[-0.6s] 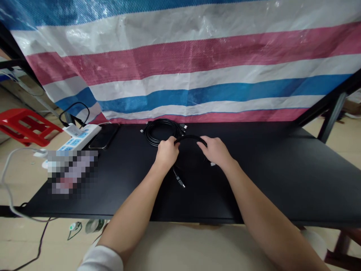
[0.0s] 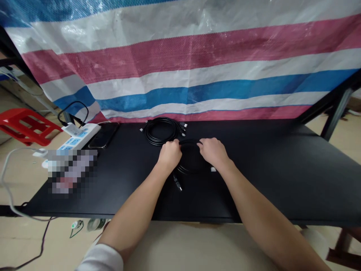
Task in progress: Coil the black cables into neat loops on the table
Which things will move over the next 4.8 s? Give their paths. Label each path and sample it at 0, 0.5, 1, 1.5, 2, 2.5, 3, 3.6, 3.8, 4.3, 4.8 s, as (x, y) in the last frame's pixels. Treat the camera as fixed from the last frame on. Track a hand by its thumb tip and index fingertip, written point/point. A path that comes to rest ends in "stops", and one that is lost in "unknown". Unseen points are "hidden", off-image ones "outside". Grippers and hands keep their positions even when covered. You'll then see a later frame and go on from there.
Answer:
black coiled cable: (191, 157) (191, 154) (182, 152) (167, 130) (173, 128) (191, 144) (188, 144) (191, 147) stops
left hand: (177, 146)/(177, 145) (178, 148)/(177, 145) (167, 142)/(173, 141) (155, 132)/(155, 127) (163, 130)/(161, 131) (179, 134)/(178, 138) (170, 140)/(180, 132) (178, 139)/(178, 135) (179, 139)/(180, 136) (172, 142)/(172, 139) (175, 145)/(180, 134)
right hand: (198, 145)/(198, 147) (201, 144)/(199, 147) (193, 147)/(194, 149) (181, 126)/(179, 130) (188, 120)/(188, 124) (204, 134)/(201, 131) (192, 137)/(202, 144) (198, 133)/(208, 148) (195, 135)/(208, 149) (191, 135)/(202, 145) (209, 126)/(209, 143)

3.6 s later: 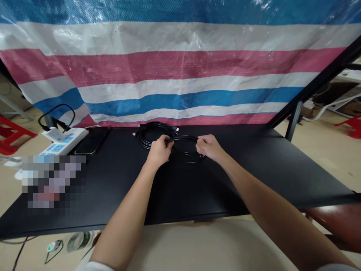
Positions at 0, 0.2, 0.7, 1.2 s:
right hand: (192, 137)/(200, 149) (190, 138)/(201, 151) (186, 138)/(196, 147) (202, 130)/(201, 145)

